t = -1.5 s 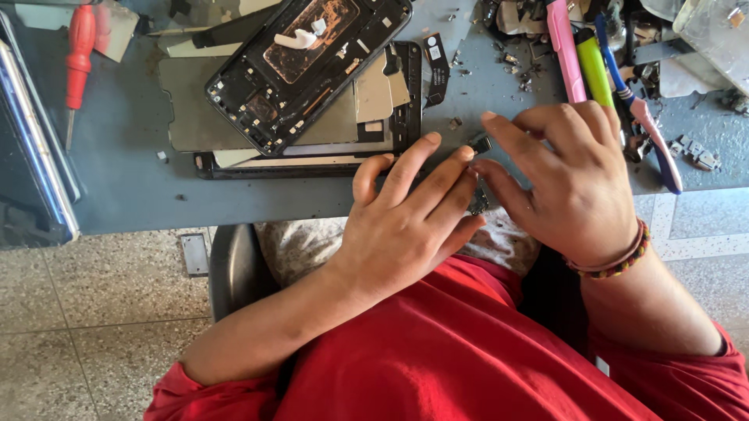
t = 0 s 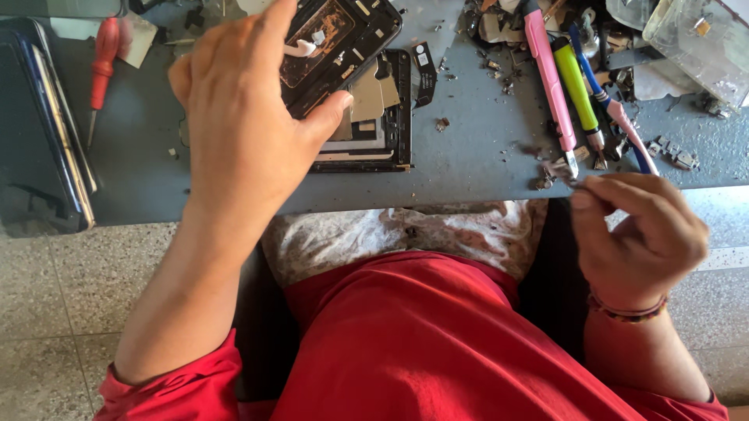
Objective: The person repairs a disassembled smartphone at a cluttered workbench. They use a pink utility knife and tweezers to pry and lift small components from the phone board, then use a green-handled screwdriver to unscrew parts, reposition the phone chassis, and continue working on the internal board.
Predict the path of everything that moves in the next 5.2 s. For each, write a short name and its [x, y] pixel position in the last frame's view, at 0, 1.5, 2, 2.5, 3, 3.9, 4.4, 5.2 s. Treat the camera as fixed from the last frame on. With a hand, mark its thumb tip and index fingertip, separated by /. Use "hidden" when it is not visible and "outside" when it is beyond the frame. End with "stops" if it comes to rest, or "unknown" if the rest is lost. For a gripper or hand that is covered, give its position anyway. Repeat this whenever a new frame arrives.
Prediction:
black phone chassis: [322, 49] [481, 170] [484, 156] [479, 161] [473, 162] [475, 164] [479, 195] [456, 226]
small blue circuit board: [564, 178] [536, 204] [573, 157] [527, 153] [517, 151] [522, 151] [527, 168] [581, 143]
small white plastic scrap: [302, 48] [455, 162] [459, 154] [449, 164] [439, 174] [441, 177] [456, 222] [441, 232]
left hand: [335, 107]/[288, 5] [472, 223]/[479, 155] [486, 208]/[480, 147] [480, 213]/[476, 144] [471, 216]/[469, 140] [469, 215]/[484, 138] [483, 259]/[440, 132] [432, 168]/[453, 137]
right hand: [587, 194]/[596, 184] [559, 177]/[573, 185] [573, 165]/[586, 156] [550, 172]/[558, 161] [526, 180]/[545, 167] [511, 167]/[534, 149] [523, 182]/[545, 168] [568, 160]/[578, 162]

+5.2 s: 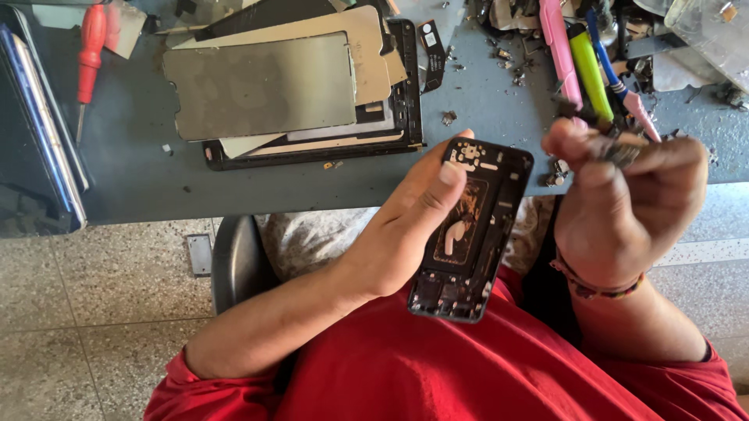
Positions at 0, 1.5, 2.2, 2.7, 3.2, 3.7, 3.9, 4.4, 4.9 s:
black phone chassis: [469, 229] [460, 214] [458, 214] [456, 215] [461, 212] [464, 212] [460, 211] [453, 215] [454, 212]
small blue circuit board: [609, 145] [541, 104] [532, 159] [526, 198] [548, 168] [538, 168] [520, 173] [477, 162] [475, 157]
small white plastic scrap: [454, 236] hidden [496, 102] stops
left hand: [448, 172]/[466, 135] [423, 139]/[496, 161] [433, 161]/[466, 123] [441, 163]/[469, 122] [441, 163]/[462, 124] [452, 183]/[462, 118] [443, 173]/[458, 125] [453, 176]/[486, 156] [448, 169]/[481, 142]
right hand: [594, 163]/[604, 165] [553, 124]/[580, 113] [494, 227]/[528, 212] [485, 187]/[486, 174] [595, 153]/[586, 141] [549, 163]/[539, 144] [525, 174]/[506, 142] [477, 169]/[492, 150] [482, 179]/[486, 154]

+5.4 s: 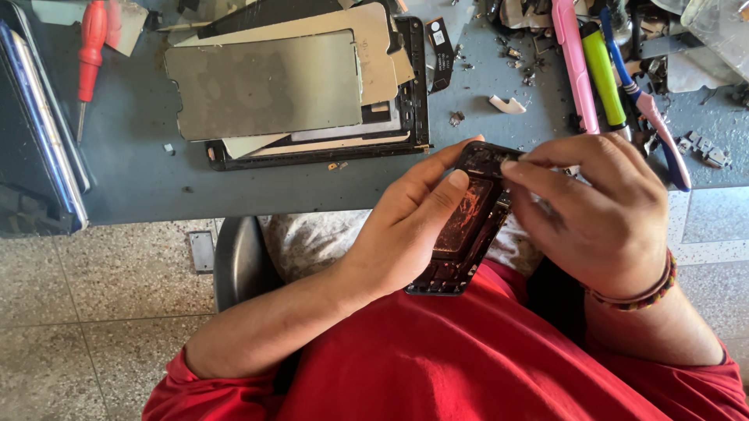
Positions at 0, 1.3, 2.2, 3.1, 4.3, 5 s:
black phone chassis: [466, 220] [471, 223] [458, 226] [456, 227] [449, 228] [450, 236]
small blue circuit board: [494, 164] [499, 188] [481, 184] [483, 181] [479, 178] [482, 189]
left hand: [462, 177]/[491, 145] [469, 189]/[496, 198] [452, 189]/[476, 197] [451, 181]/[471, 205] [446, 182]/[470, 199] [447, 189]/[445, 227]
right hand: [517, 180]/[515, 164] [522, 193]/[546, 193] [478, 207]/[504, 183] [521, 203]/[510, 189] [506, 199]/[498, 184] [528, 200]/[521, 177]

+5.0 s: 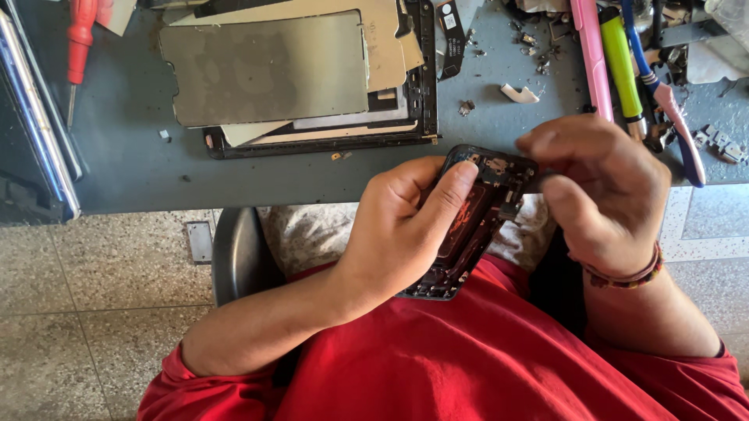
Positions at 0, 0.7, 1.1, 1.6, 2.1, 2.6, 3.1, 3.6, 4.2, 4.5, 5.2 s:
black phone chassis: [468, 222] [466, 235] [463, 233] [462, 239] [476, 211] [486, 178] [487, 165] [474, 154] [467, 160] stops
small blue circuit board: [503, 172] [487, 178] [490, 174] [486, 181] [512, 154] [540, 148] [548, 145] [541, 138] [537, 145] stops
left hand: [465, 172]/[462, 213] [485, 192]/[490, 201] [480, 185]/[480, 199] [486, 194]/[484, 201] [500, 201]/[464, 107] [487, 229]/[509, 192] [490, 207]/[506, 174] [478, 204]/[499, 163] [470, 208]/[495, 168] stops
right hand: [553, 184]/[546, 159] [517, 179]/[514, 156] [502, 208]/[508, 160] [509, 205]/[505, 173] [524, 188]/[532, 145] [554, 186]/[555, 162] [679, 153]/[693, 141] [603, 209]/[628, 191] [600, 196]/[611, 190] [591, 195]/[609, 184] [586, 168]/[591, 167]

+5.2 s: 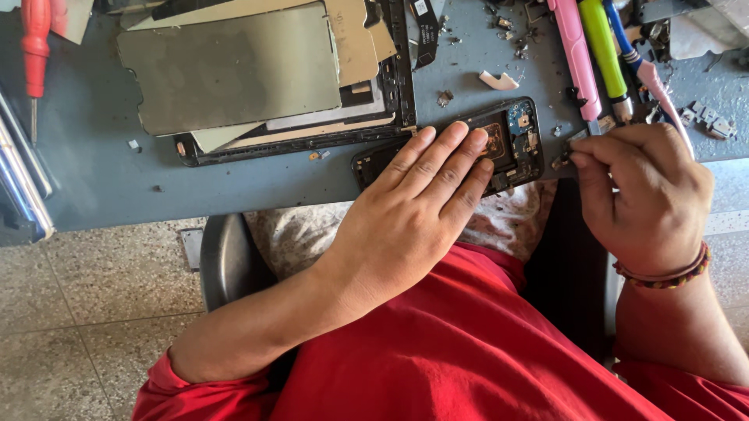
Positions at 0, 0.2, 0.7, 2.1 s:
right hand: [581, 154]/[586, 153] [603, 151]/[601, 147] [566, 171]/[572, 160] [573, 155]/[585, 143]

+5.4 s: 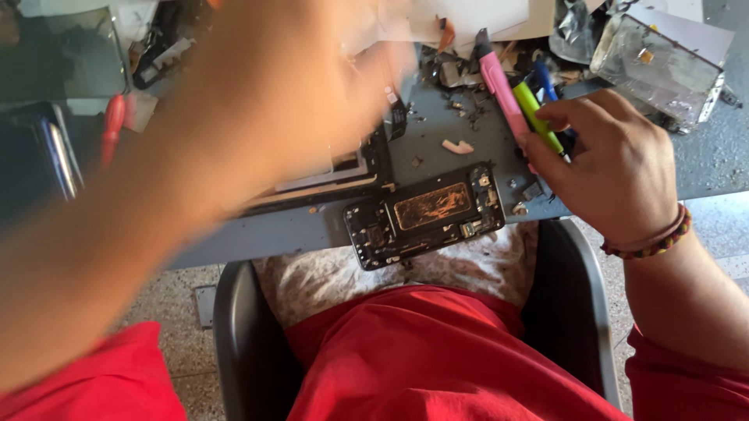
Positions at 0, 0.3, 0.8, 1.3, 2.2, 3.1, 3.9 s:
black phone chassis: [425, 215] [425, 215] [420, 218] [413, 213] [406, 208] stops
small blue circuit board: [487, 193] [487, 193] [486, 196] [480, 195] [467, 192] stops
green-handled screwdriver: [537, 117] [534, 113] [536, 120] [554, 100] [618, 176] [629, 234] [573, 258]
right hand: [529, 136]/[545, 116] [547, 125]/[563, 118] [549, 143]/[560, 124] [567, 137]/[586, 107] [632, 182]/[623, 174] [664, 226]/[638, 211] [547, 229]/[558, 219]

